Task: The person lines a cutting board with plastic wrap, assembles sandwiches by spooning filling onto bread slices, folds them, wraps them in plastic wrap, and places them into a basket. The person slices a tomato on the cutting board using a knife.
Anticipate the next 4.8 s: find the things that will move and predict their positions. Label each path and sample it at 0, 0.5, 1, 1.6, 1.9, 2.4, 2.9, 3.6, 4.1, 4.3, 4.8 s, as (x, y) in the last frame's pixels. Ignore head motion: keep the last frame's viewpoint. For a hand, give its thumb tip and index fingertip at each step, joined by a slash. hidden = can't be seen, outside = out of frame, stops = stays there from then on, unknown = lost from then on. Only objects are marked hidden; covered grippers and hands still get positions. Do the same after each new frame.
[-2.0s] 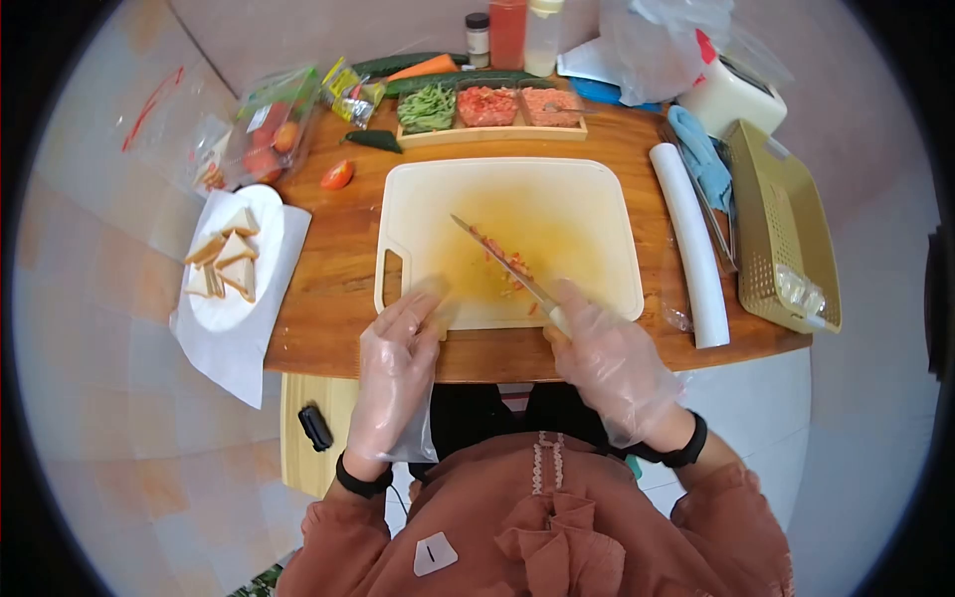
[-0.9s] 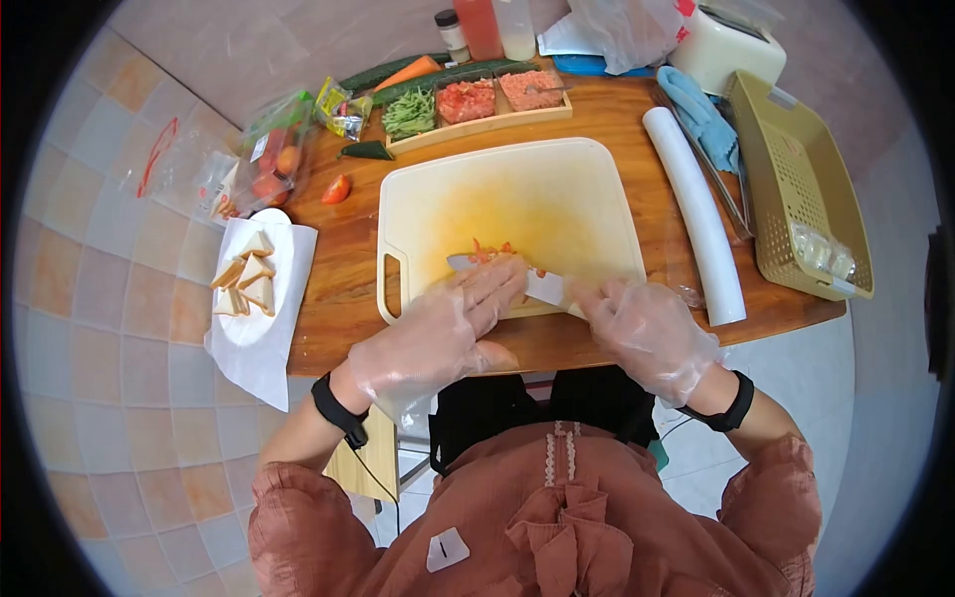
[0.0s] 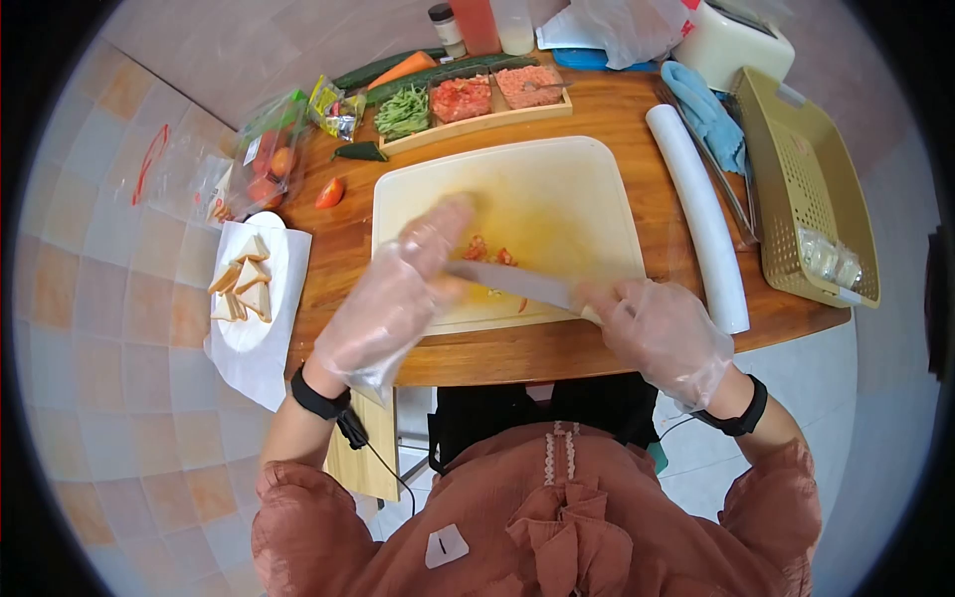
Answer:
kitchen knife with cream handle: (543, 290) (528, 247) (515, 221) (549, 258) (531, 271) (539, 279) (575, 290) (549, 330) (521, 332) (518, 331) (512, 279)
bunch of diced tomato: (491, 258) (491, 258) (491, 258) (491, 258) (491, 258) (491, 258) (491, 258) (493, 272) (483, 270) (480, 265) (463, 210)
left hand: (476, 306)/(472, 218) (391, 243)/(402, 230) (364, 240)/(397, 236) (399, 241)/(441, 234) (510, 329)/(488, 255) (508, 326)/(469, 248) (465, 303)/(447, 247) (468, 285)/(485, 247) (478, 285)/(483, 248) (475, 284)/(483, 239) (472, 226)/(465, 184)
right hand: (620, 327)/(588, 288) (588, 279)/(570, 250) (579, 234)/(551, 219) (604, 292)/(591, 261) (568, 316)/(562, 288) (574, 328)/(570, 309) (608, 345)/(601, 325) (570, 379)/(576, 340) (539, 378)/(545, 332) (538, 378)/(546, 331) (537, 327)/(544, 280)

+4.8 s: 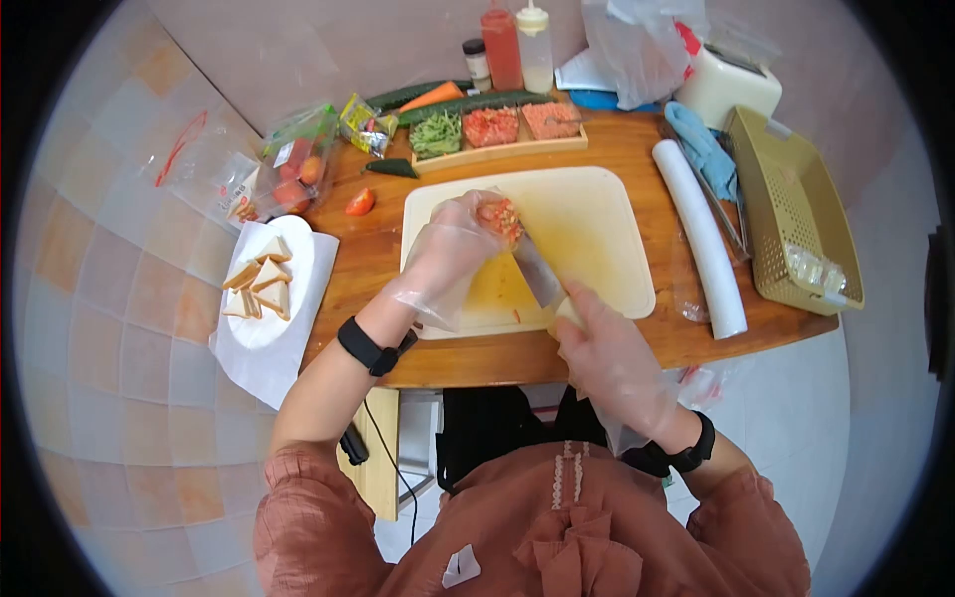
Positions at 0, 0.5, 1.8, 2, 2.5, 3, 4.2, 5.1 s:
kitchen knife with cream handle: (542, 281) (519, 126) (534, 120) (534, 119) (530, 121) (541, 112) (528, 125) (590, 328)
bunch of diced tomato: (498, 219) (483, 87) hidden hidden hidden (492, 127) stops
left hand: (503, 237)/(496, 201) (487, 107)/(486, 81) (497, 135)/(505, 92) (485, 137)/(491, 97) (482, 115)/(491, 78) (466, 111)/(477, 98) (474, 292)/(495, 261) (503, 321)/(497, 272)
right hand: (564, 323)/(568, 285) (538, 151)/(540, 120) (550, 147)/(549, 117) (552, 148)/(551, 119) (548, 152)/(547, 122) (561, 149)/(557, 119) (551, 160)/(544, 134) (624, 362)/(612, 336)

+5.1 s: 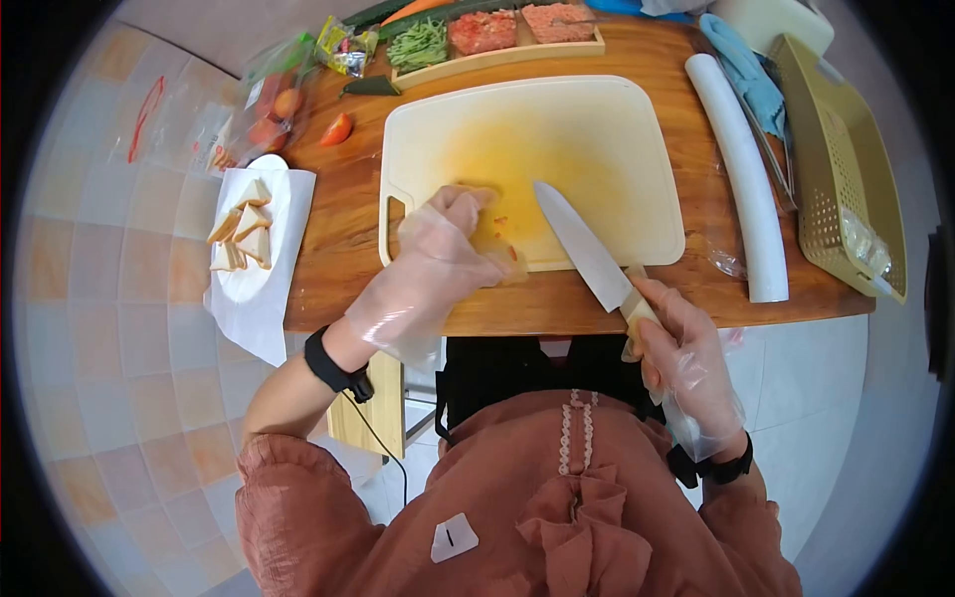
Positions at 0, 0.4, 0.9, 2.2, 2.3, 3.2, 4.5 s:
kitchen knife with cream handle: (601, 275) (582, 293) (559, 296) (541, 288) (545, 270) (549, 13) (532, 40)
left hand: (495, 260)/(488, 201) (475, 230)/(486, 208) (470, 243)/(484, 212) (481, 223)/(481, 207) (482, 200)/(483, 182) outside/(479, 1) outside
right hand: (639, 323)/(628, 286) (620, 345)/(612, 305) (597, 345)/(590, 296) (584, 342)/(578, 293) (590, 327)/(583, 278) (576, 64)/(569, 49) (562, 76)/(553, 43)

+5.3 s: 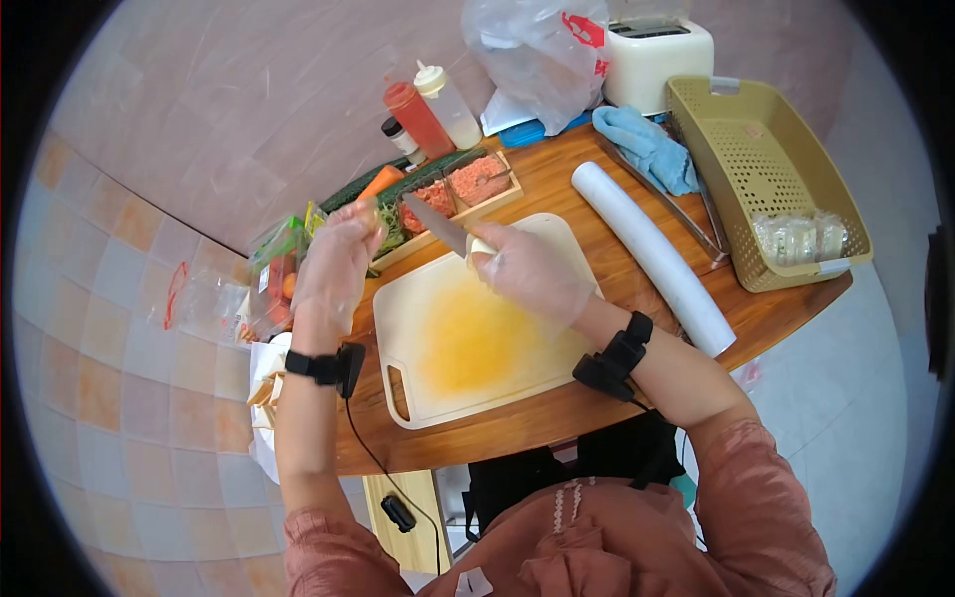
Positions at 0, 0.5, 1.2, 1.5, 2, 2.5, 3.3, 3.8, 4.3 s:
kitchen knife with cream handle: (449, 231) (447, 262) (530, 270) (527, 282) (515, 291) stops
left hand: (360, 213)/(370, 203) (346, 360)/(357, 339) (331, 398)/(368, 368) (342, 400)/(367, 384) (367, 376)/(368, 355) (395, 350)/(401, 329) (395, 408)/(398, 381) (393, 414)/(396, 384) (388, 417)/(394, 386)
right hand: (477, 261)/(473, 236) (468, 286)/(456, 256) (560, 317)/(531, 287) (562, 324)/(537, 295) (528, 319)/(505, 289) (419, 348)/(415, 331) (386, 189)/(391, 187) (430, 181)/(430, 181) (411, 191)/(426, 187)

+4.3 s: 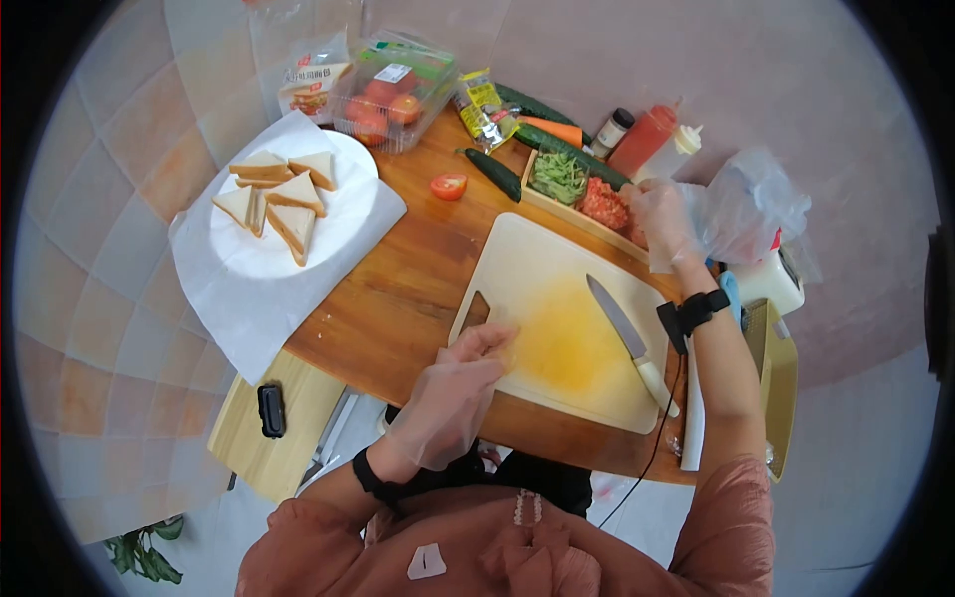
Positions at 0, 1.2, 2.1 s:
right hand: (630, 193)/(634, 201) (649, 389)/(660, 362) (646, 391)/(657, 365)

